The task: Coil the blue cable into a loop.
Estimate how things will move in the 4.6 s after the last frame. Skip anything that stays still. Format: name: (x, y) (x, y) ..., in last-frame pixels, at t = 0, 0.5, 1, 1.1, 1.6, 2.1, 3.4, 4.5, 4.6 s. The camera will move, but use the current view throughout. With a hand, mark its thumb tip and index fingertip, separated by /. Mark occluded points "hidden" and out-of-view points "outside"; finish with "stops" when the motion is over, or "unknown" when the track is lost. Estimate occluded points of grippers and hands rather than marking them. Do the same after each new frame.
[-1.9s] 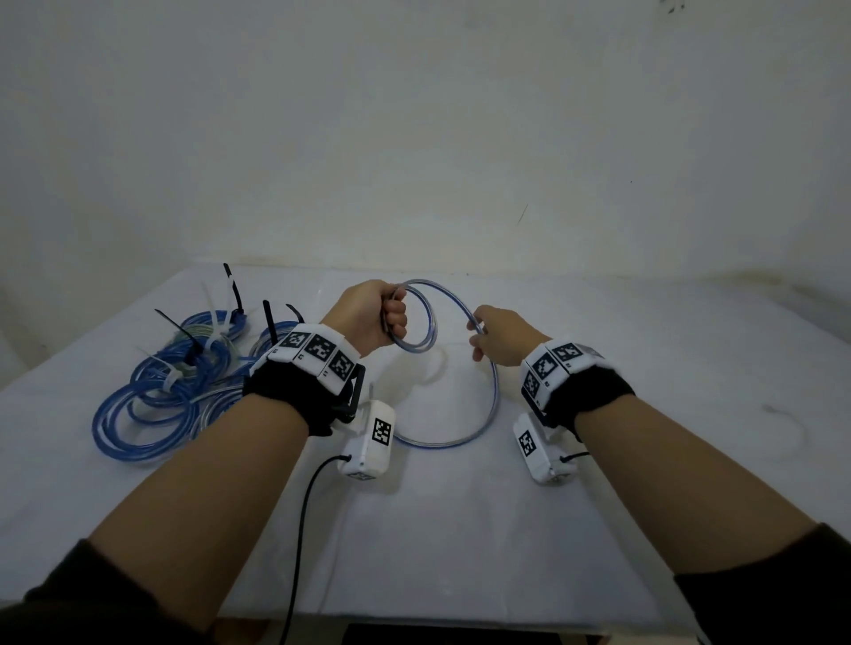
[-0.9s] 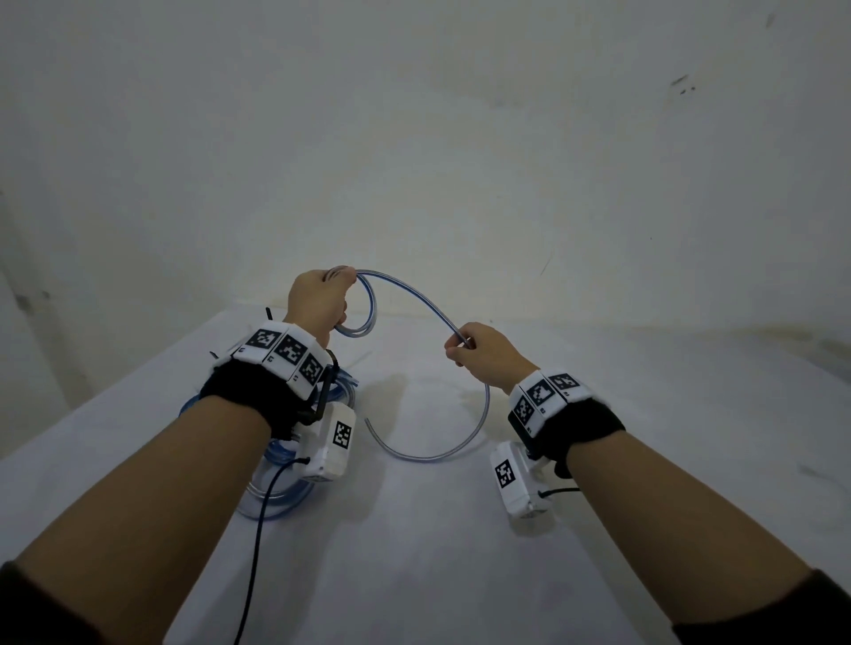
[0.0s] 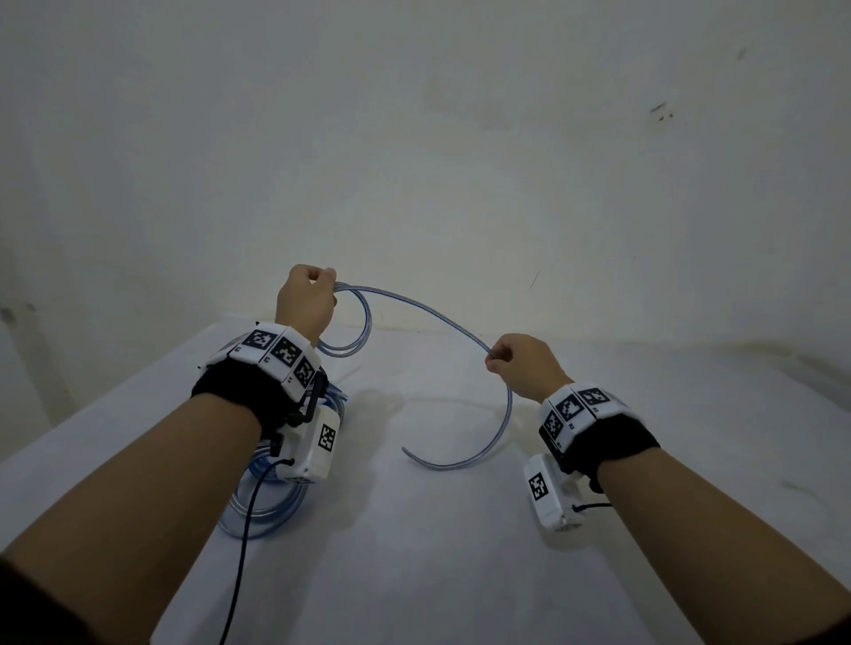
blue cable: (412, 326) (411, 291) (407, 293) (406, 292) (400, 292) (401, 296) (386, 290) (393, 286) (396, 288)
left hand: (327, 269)/(326, 276) (337, 263)/(338, 273) (319, 267)/(322, 278) (321, 263)/(324, 282) (333, 263)/(321, 286) (342, 269)/(322, 301) (337, 273)/(318, 294) (335, 260)/(344, 265) (338, 257)/(352, 263)
right hand: (490, 360)/(490, 363) (517, 319)/(516, 310) (515, 304)/(515, 300) (515, 308)/(513, 310) (511, 309)/(509, 315) (515, 295)/(516, 301) (522, 285)/(527, 288) (492, 331)/(473, 331) (490, 331)/(473, 337)

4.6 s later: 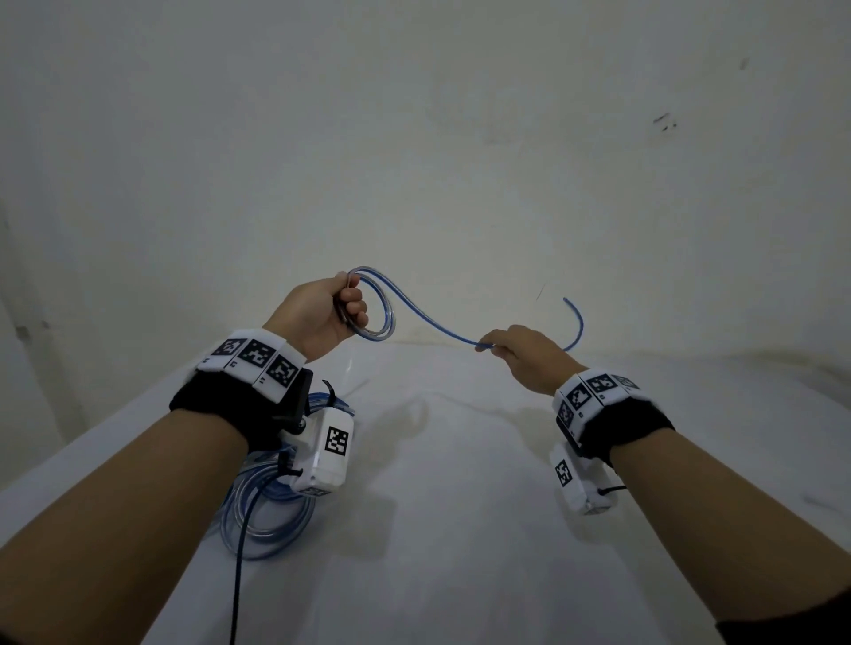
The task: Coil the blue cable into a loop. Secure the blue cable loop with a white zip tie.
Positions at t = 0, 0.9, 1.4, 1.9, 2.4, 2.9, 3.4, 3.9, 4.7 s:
blue cable: (402, 303) (452, 362) (462, 362) (468, 337) (492, 340) (550, 369) (694, 405) (767, 442) (718, 431)
white zip tie: (819, 505) (819, 505) (819, 505) (819, 505) (819, 505) (819, 505) hidden hidden (835, 426)
left hand: (343, 274)/(357, 280) (447, 341)/(461, 363) (436, 323)/(444, 340) (440, 315)/(461, 315) (474, 317)/(491, 320) (539, 336)/(554, 347) (681, 360)/(690, 380) (750, 395)/(762, 417) (702, 384)/(713, 408)
right hand: (497, 345)/(479, 351) (468, 345)/(456, 351) (510, 355)/(504, 355) (524, 379)/(505, 362) (496, 375)/(509, 389) (565, 342)/(558, 325) (698, 363)/(701, 360) (823, 419)/(804, 427) (826, 421)/(832, 423)

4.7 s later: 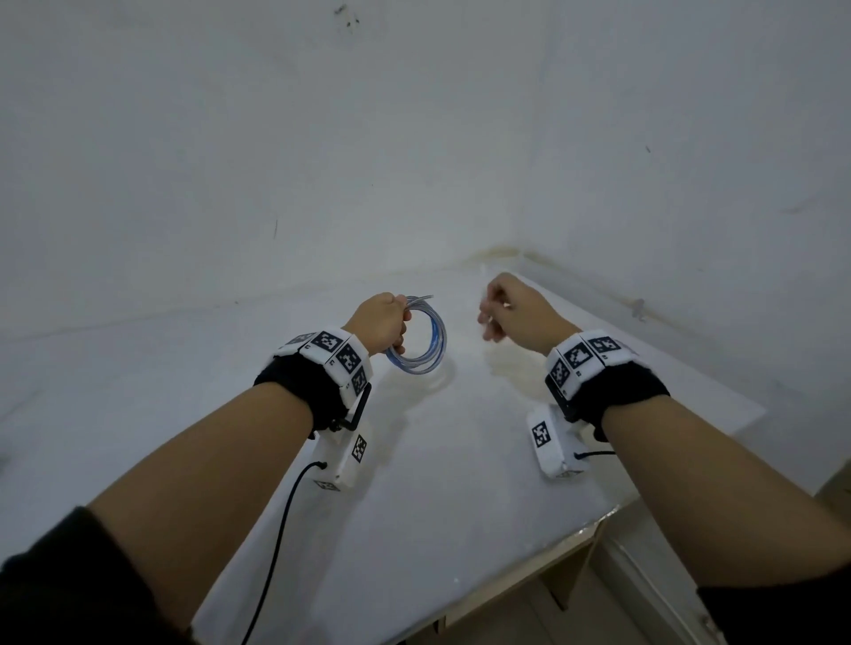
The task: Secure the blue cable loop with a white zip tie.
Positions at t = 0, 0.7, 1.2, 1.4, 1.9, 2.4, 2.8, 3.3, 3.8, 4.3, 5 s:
blue cable: (416, 335) (296, 336) (210, 342) (185, 344) (158, 346) (161, 346) (159, 349) (159, 347) (171, 345) (174, 355) (184, 370)
white zip tie: (489, 306) (295, 279) (201, 272) (171, 289) (142, 297) (148, 299) (148, 297) (147, 299) (161, 303) (170, 323) (176, 321)
left hand: (400, 295)/(407, 315) (281, 292)/(288, 313) (199, 287)/(204, 304) (176, 284)/(182, 303) (155, 289)/(158, 294) (156, 288)/(161, 296) (154, 290)/(154, 298) (156, 293)/(159, 298) (161, 300)/(171, 309) (166, 315)/(177, 322) (174, 315)/(186, 326)
right hand: (490, 302)/(490, 304) (307, 291)/(312, 290) (227, 274)/(233, 290) (198, 290)/(202, 300) (178, 296)/(182, 312) (183, 293)/(189, 295) (184, 297)/(186, 307) (184, 299)/(187, 311) (189, 290)/(191, 281) (192, 303)/(188, 311) (213, 297)/(207, 304)

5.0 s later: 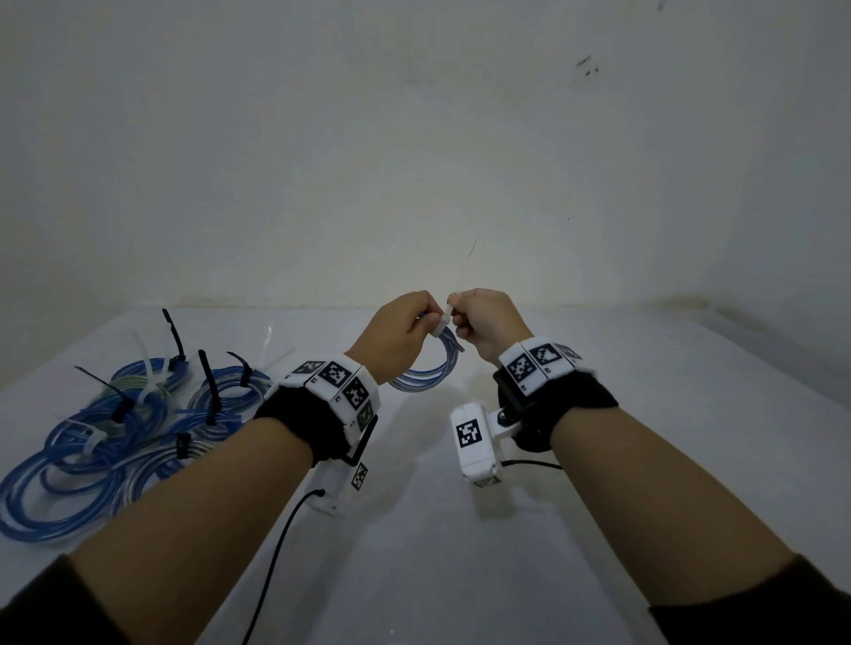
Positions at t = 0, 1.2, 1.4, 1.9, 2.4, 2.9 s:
blue cable: (424, 359) (293, 369) (220, 397) (162, 477) (230, 451) (185, 493)
white zip tie: (444, 319) (282, 301) (223, 312) (207, 405) (262, 378) (223, 408)
left hand: (430, 313)/(436, 324) (261, 305)/(291, 310) (190, 343)/(197, 323) (145, 435)/(136, 436) (159, 420)/(162, 430) (154, 381)/(142, 404)
right hand: (452, 303)/(452, 309) (288, 312)/(303, 314) (232, 352)/(240, 352) (183, 448)/(190, 449) (254, 419)/(253, 425) (209, 458)/(218, 463)

